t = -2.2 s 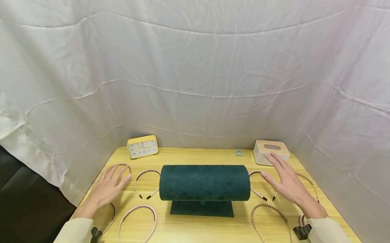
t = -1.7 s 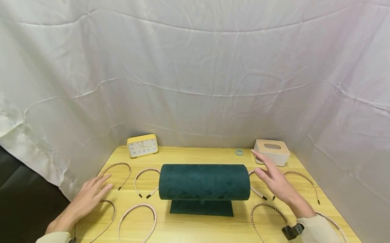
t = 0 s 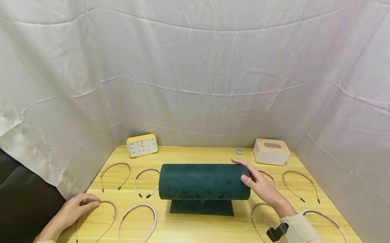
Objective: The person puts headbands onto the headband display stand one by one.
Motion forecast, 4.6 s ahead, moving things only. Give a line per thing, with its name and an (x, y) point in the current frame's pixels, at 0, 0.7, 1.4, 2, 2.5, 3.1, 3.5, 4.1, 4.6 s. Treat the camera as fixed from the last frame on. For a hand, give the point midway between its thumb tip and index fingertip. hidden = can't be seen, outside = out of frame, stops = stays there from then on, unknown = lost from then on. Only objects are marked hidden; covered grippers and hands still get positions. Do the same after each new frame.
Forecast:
pink and dark braided toothed headband: (101, 202) (99, 201) (96, 197) (93, 197) (91, 196) (91, 192) (90, 188) (96, 180) (105, 178)
left hand: (101, 202) (99, 201) (94, 197) (92, 196) (90, 195) (91, 193) (91, 189) (96, 181) (109, 178)

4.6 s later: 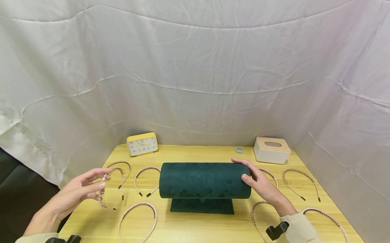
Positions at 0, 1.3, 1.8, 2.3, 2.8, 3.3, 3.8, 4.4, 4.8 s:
pink and dark braided toothed headband: (105, 178) (152, 174) (158, 176) (158, 176) (162, 177) (163, 177) (163, 177) (172, 178) (179, 178)
left hand: (109, 177) (159, 170) (163, 170) (163, 167) (165, 167) (164, 165) (166, 166) (175, 166) (182, 167)

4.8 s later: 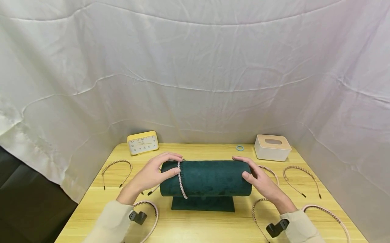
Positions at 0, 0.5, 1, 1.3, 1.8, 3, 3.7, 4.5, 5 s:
pink and dark braided toothed headband: (180, 176) (188, 176) (195, 177) (201, 178) stops
left hand: (182, 165) (191, 167) (199, 167) (204, 167) (208, 168) (162, 160) (136, 182) (134, 201) (136, 200)

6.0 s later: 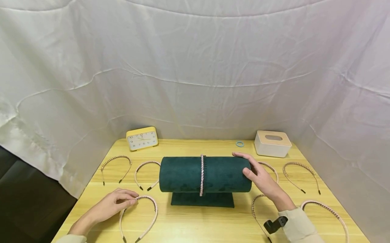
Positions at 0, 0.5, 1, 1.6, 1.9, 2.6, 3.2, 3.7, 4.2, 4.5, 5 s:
light pink toothed headband: (140, 197) (139, 196) (137, 196) (137, 197) (137, 197) (133, 194) (127, 191) (124, 190) (124, 187) (126, 179) (134, 171)
left hand: (137, 201) (137, 199) (136, 196) (136, 198) (137, 199) (133, 197) (127, 195) (124, 193) (124, 187) (126, 181) (137, 168)

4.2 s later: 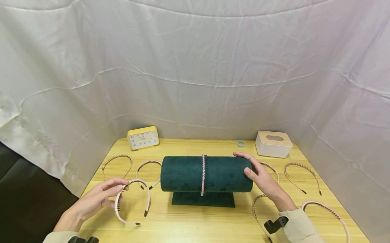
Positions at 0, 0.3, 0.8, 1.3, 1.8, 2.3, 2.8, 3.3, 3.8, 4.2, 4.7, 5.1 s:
light pink toothed headband: (126, 186) (128, 178) (136, 170) (147, 170) (154, 170) (156, 171) (159, 172) (160, 172) (159, 172) (166, 171) (177, 172) (183, 172)
left hand: (125, 186) (128, 180) (138, 167) (151, 163) (157, 162) (160, 161) (162, 161) (163, 160) (163, 161) (170, 161) (182, 162) (187, 163)

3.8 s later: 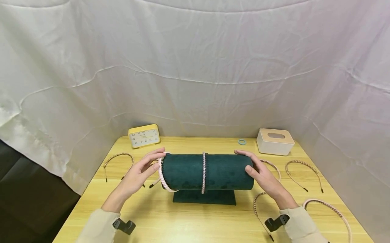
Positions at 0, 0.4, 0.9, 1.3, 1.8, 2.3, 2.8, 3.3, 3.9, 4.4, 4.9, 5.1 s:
light pink toothed headband: (160, 170) (167, 170) (178, 171) (184, 170) (190, 171) (192, 171) (197, 171) stops
left hand: (164, 160) (171, 160) (182, 160) (187, 161) (195, 162) (197, 161) (201, 161) (197, 158) (167, 149) (150, 151) (144, 157) (145, 160)

